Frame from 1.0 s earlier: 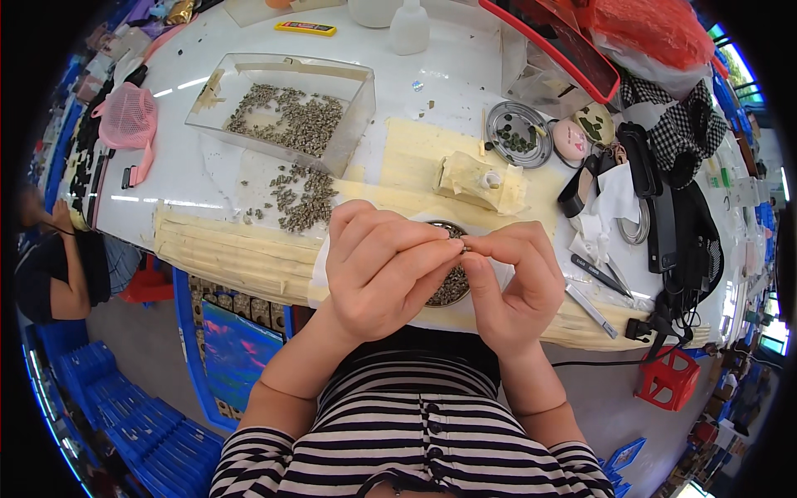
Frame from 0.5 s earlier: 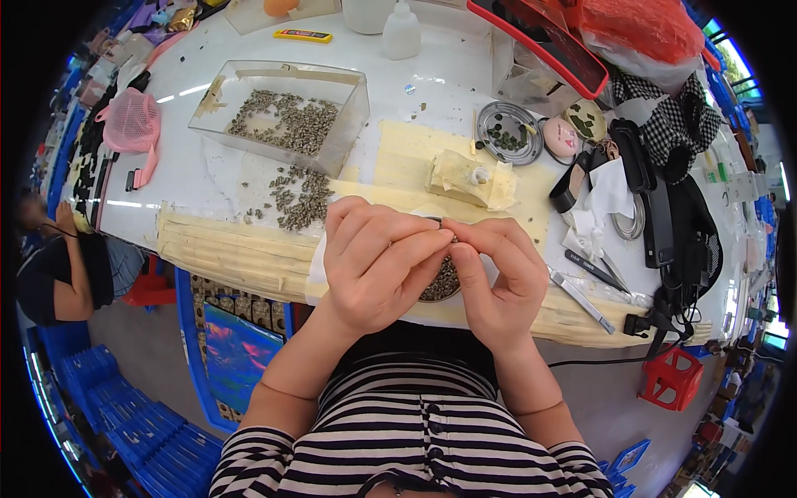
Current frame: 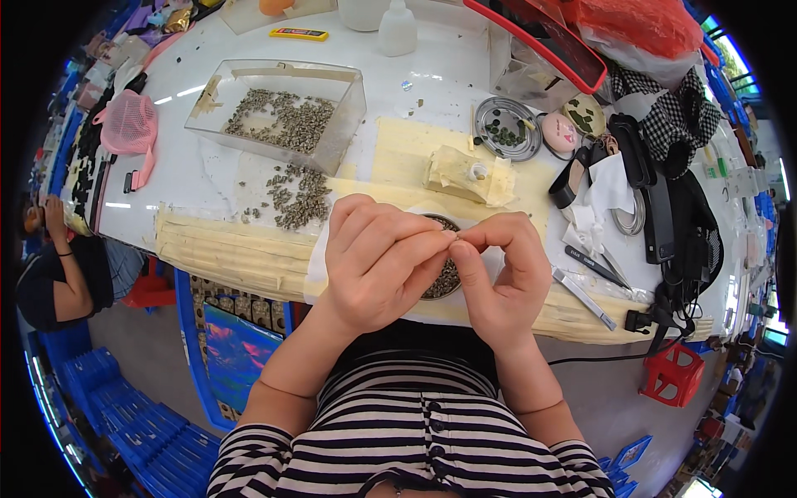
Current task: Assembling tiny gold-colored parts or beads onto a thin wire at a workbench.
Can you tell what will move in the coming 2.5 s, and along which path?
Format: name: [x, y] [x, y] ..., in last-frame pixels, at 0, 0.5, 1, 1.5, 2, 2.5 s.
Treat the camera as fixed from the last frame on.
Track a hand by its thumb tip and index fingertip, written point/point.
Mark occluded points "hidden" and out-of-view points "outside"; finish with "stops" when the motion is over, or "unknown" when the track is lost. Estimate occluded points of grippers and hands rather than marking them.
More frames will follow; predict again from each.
left hand: [438, 247]/[442, 233] [432, 238]/[437, 229] [431, 235]/[435, 230] [425, 227]/[430, 226] [408, 215]/[409, 208] [401, 208]/[401, 200]
right hand: [448, 244]/[461, 236] [446, 242]/[455, 222] [443, 241]/[453, 222] [441, 235]/[449, 223] [432, 233]/[444, 219] [430, 231]/[436, 220]

